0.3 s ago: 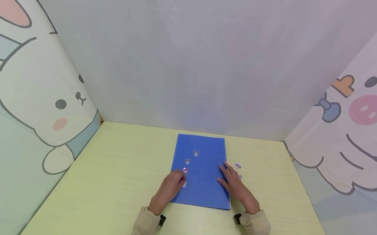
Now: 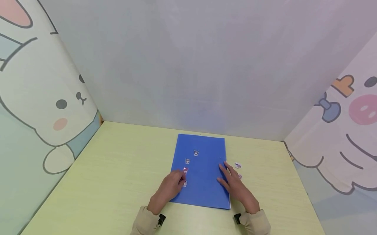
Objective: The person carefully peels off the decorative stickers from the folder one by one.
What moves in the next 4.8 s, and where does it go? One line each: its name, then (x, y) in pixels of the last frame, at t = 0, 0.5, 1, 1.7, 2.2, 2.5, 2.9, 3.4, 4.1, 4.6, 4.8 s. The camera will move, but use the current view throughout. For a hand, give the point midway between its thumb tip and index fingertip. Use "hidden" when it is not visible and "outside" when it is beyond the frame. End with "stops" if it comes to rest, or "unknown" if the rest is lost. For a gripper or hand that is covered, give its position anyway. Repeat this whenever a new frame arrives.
small pink and purple cartoon sticker: (185, 184) (185, 184) (184, 184) (174, 178) (165, 175) stops
left hand: (184, 184) (184, 185) (183, 185) (172, 179) (164, 177) (162, 177) (162, 175) (169, 173) (179, 173) (183, 173) (184, 174)

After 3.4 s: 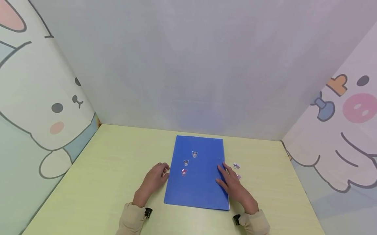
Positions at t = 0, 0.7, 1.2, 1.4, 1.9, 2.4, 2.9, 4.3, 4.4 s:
pink and white cartoon sticker: (184, 172) (184, 172) (184, 172) (184, 172) (184, 172) (184, 172) (184, 173) (175, 169) (173, 168)
left hand: (167, 174) (178, 175) (182, 175) (183, 175) (184, 175) (184, 175) (184, 174) (174, 168) (173, 168)

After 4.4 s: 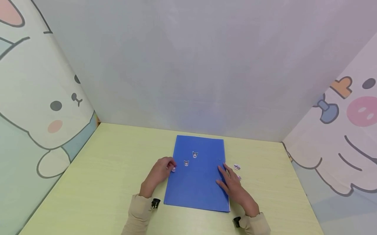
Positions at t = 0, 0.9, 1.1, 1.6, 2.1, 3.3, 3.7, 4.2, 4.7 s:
pink and white cartoon sticker: (174, 169) (163, 168) (162, 168) (162, 167) hidden hidden (162, 167) stops
left hand: (173, 169) (163, 169) (161, 169) (161, 168) (166, 168) (182, 166) stops

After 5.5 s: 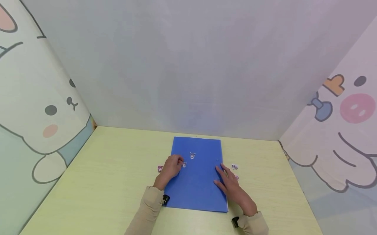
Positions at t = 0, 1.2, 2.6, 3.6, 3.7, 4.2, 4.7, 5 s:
dark-eared cartoon sticker: (184, 164) (183, 165) (175, 161) (166, 160) (166, 160) (162, 160) (161, 161) hidden
left hand: (182, 164) (183, 167) (174, 162) (164, 160) (163, 161) (160, 161) (159, 160) (162, 159)

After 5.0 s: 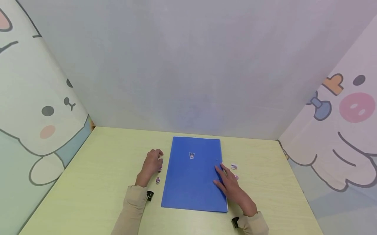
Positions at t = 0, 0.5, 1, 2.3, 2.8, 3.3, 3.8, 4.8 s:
left hand: (161, 159) (171, 154) (179, 153) (190, 157) stops

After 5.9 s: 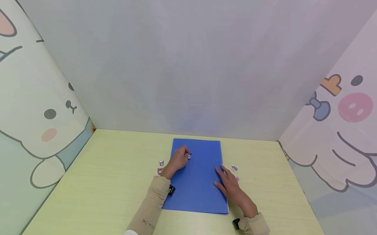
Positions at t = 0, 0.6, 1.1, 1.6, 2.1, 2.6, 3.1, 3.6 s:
dark-eared cartoon sticker: (189, 156) (183, 155) (178, 154) (172, 154) (166, 155) (163, 155) stops
left hand: (188, 156) (182, 154) (177, 154) (171, 153) (164, 154) (160, 155) stops

